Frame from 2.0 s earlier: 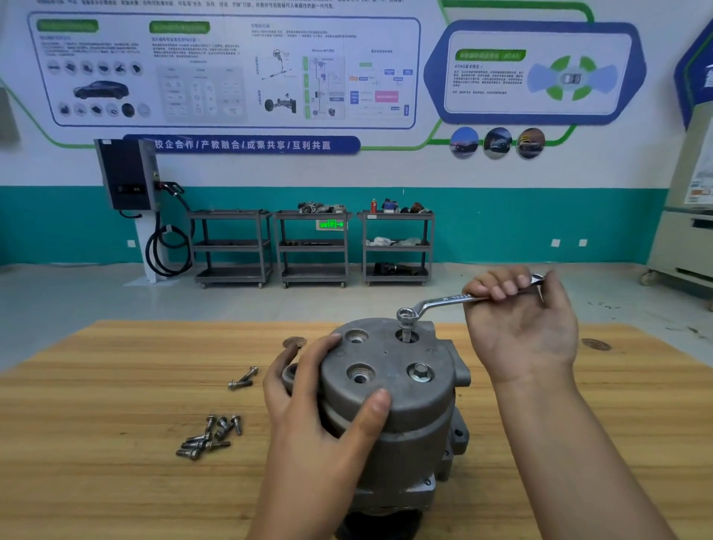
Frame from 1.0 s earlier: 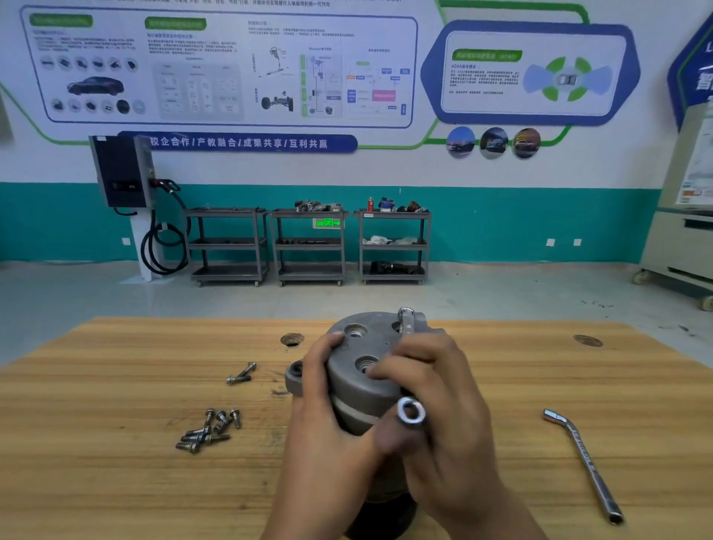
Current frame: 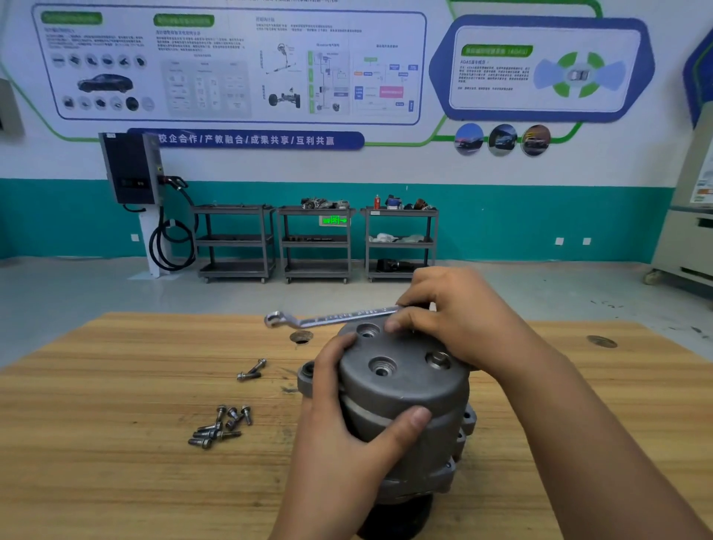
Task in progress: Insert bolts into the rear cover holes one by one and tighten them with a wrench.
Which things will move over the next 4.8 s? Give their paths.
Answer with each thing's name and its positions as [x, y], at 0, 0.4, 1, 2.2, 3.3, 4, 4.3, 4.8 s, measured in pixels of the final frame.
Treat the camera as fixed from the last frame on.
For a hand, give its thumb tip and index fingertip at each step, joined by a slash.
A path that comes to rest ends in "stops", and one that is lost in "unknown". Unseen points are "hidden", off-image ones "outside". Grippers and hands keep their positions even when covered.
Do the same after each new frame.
silver offset ring wrench: [345, 316] [401, 277] [468, 293] [446, 358] [504, 339] [426, 280] [503, 322] [356, 324]
right hand: [376, 316]/[383, 312] [394, 288]/[400, 309] [433, 300]/[435, 298] [419, 319]/[388, 275] [484, 343]/[475, 321] [397, 287]/[406, 302] [464, 319]/[450, 306] [373, 313]/[380, 313]

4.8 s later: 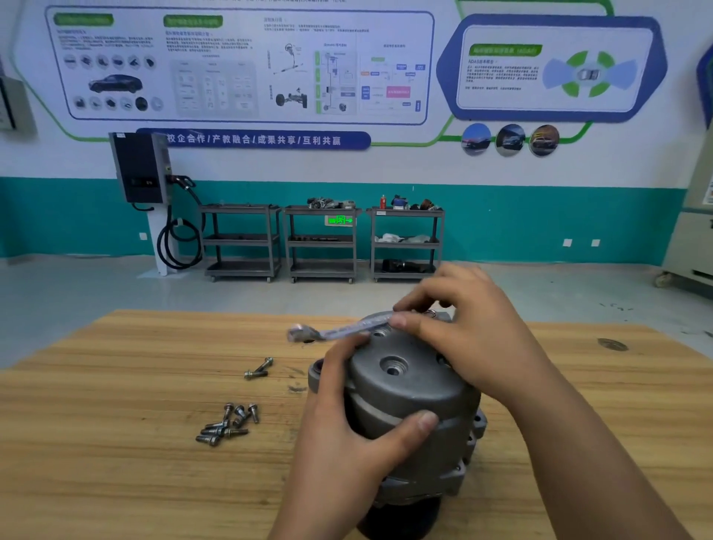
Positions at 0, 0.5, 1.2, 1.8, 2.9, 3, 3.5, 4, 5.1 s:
silver offset ring wrench: [365, 324] [495, 309] [358, 319] [479, 299] [463, 297] [490, 306] [362, 325] [449, 290] [351, 306]
right hand: [383, 313]/[390, 313] [446, 304]/[440, 291] [389, 309]/[412, 315] [466, 306]/[465, 293] [431, 302]/[413, 301] [455, 304]/[446, 291] [399, 342]/[411, 341] [414, 293]/[421, 299] [346, 295]/[353, 286]

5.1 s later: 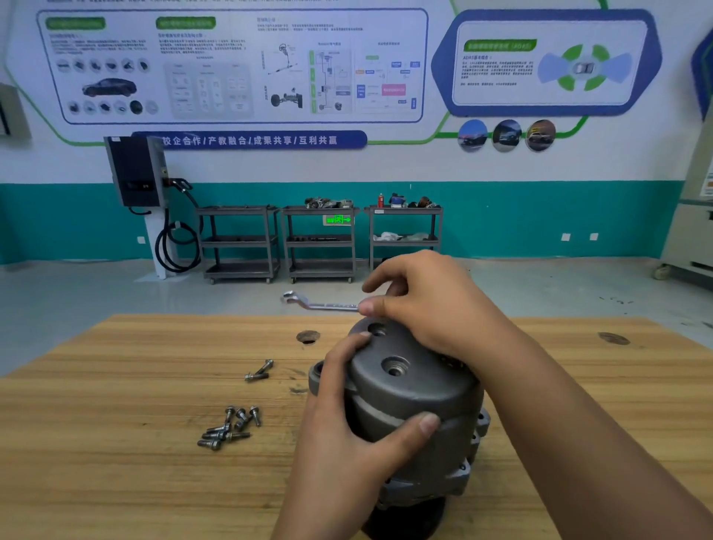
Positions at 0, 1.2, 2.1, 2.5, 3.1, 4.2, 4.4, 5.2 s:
silver offset ring wrench: [351, 306] [389, 355] [517, 332] [407, 366] [427, 285] [350, 312] [431, 287] [389, 359]
left hand: [444, 437]/[380, 330] [444, 437]/[382, 334] [443, 441]/[379, 330] [441, 436]/[381, 332] [441, 442]/[379, 330] [438, 439]/[375, 329] [440, 443]/[375, 331] [455, 440]/[361, 324]
right hand: [346, 295]/[352, 286] [389, 343]/[378, 331] [487, 311]/[494, 303] [402, 390]/[386, 338] [410, 284]/[419, 311] [358, 297]/[382, 309] [406, 290]/[422, 308] [385, 355]/[381, 330]

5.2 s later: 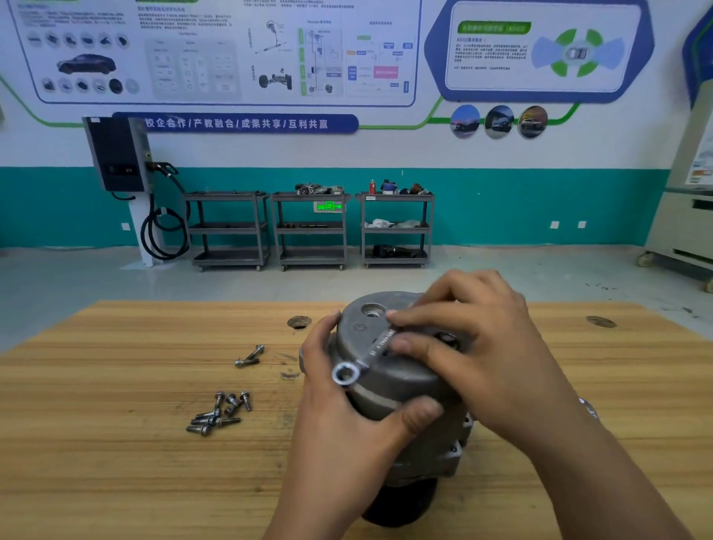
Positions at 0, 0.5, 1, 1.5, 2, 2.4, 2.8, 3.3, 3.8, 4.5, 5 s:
silver offset ring wrench: [382, 340] [361, 274] [367, 277] [370, 268] [510, 233] [498, 312] [506, 333] [494, 336] [473, 332] [491, 333] [486, 334]
gray metal compressor: [399, 392] [402, 392] [408, 390] [400, 396] [406, 395] [405, 399] [405, 393] [387, 396] [377, 399] [398, 396] [389, 401]
silver hex bolt: [420, 303] [421, 303] [413, 313] [403, 323] [394, 333] stops
silver hex bolt: [246, 362] [246, 362] [246, 362] [246, 362] [246, 362] [246, 362] [246, 362] [246, 362] [246, 362] [245, 363] [295, 320]
left hand: [449, 420]/[353, 305] [442, 415]/[353, 310] [439, 412]/[360, 322] [424, 416]/[350, 324] [441, 419]/[362, 328] [434, 417]/[350, 324] [406, 423]/[383, 372] [355, 357]/[315, 289] [322, 373]/[315, 331] [244, 359]/[238, 357] [291, 309]/[290, 304]
right hand: [378, 336]/[374, 310] [359, 275]/[390, 281] [365, 275]/[388, 306] [366, 267]/[389, 293] [496, 215]/[484, 217] [484, 303]/[479, 277] [493, 324]/[471, 303] [470, 324]/[453, 305] [444, 308]/[435, 310] [467, 321]/[458, 315] [462, 326]/[451, 315]

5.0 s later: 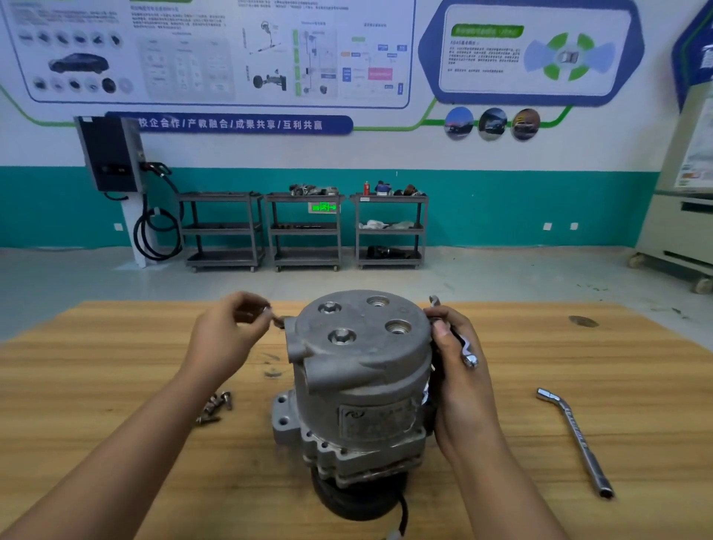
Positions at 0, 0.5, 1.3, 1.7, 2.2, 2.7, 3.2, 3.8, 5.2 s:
silver offset ring wrench: [455, 332] [459, 333] [513, 307] [483, 279] [486, 286] [488, 283] [472, 278] [490, 309] [423, 285]
silver hex bolt: [275, 320] [394, 314] [400, 321] [405, 315] [405, 318] stops
left hand: [270, 309]/[269, 303] [390, 308]/[402, 288] [418, 346]/[429, 304] [410, 370]/[337, 296] [393, 387]/[327, 303] [393, 390]/[326, 302] [401, 386]/[325, 307] [390, 392]/[324, 311] [382, 397]/[324, 306]
right hand: [432, 324]/[422, 313] [436, 324]/[424, 313] [541, 285]/[493, 280] [501, 254]/[483, 259] [521, 261]/[489, 274] [523, 255]/[488, 264] [494, 247]/[474, 267] [508, 284]/[502, 283] [395, 282]/[405, 293]

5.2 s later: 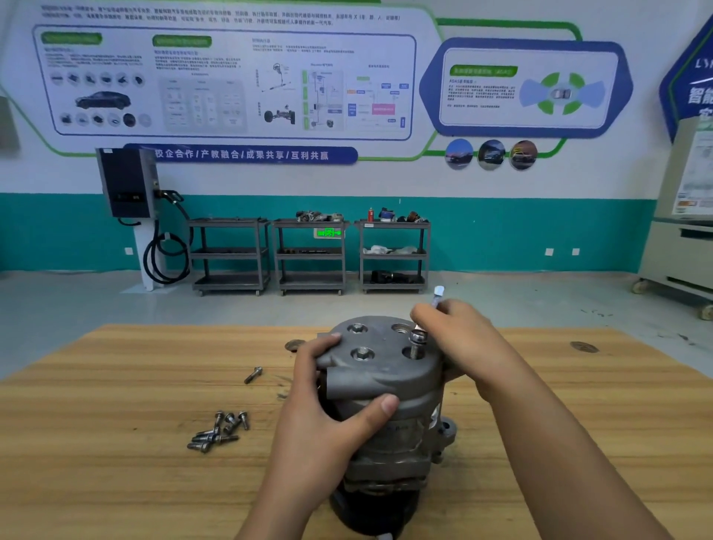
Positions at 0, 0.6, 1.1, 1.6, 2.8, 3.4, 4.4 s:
silver offset ring wrench: [431, 312] [488, 398] [346, 326] [462, 317] [373, 361] [397, 306] [490, 334]
left hand: [400, 409]/[347, 330] [407, 416]/[361, 339] [408, 409]/[364, 342] [406, 410]/[360, 341] [410, 406]/[362, 346] [406, 407]/[363, 343] [398, 415]/[357, 345]
right hand: [407, 309]/[414, 319] [419, 342]/[420, 334] [366, 321]/[377, 327] [413, 310]/[431, 308] [404, 330]/[388, 324] [398, 315]/[399, 274] [511, 335]/[498, 316]

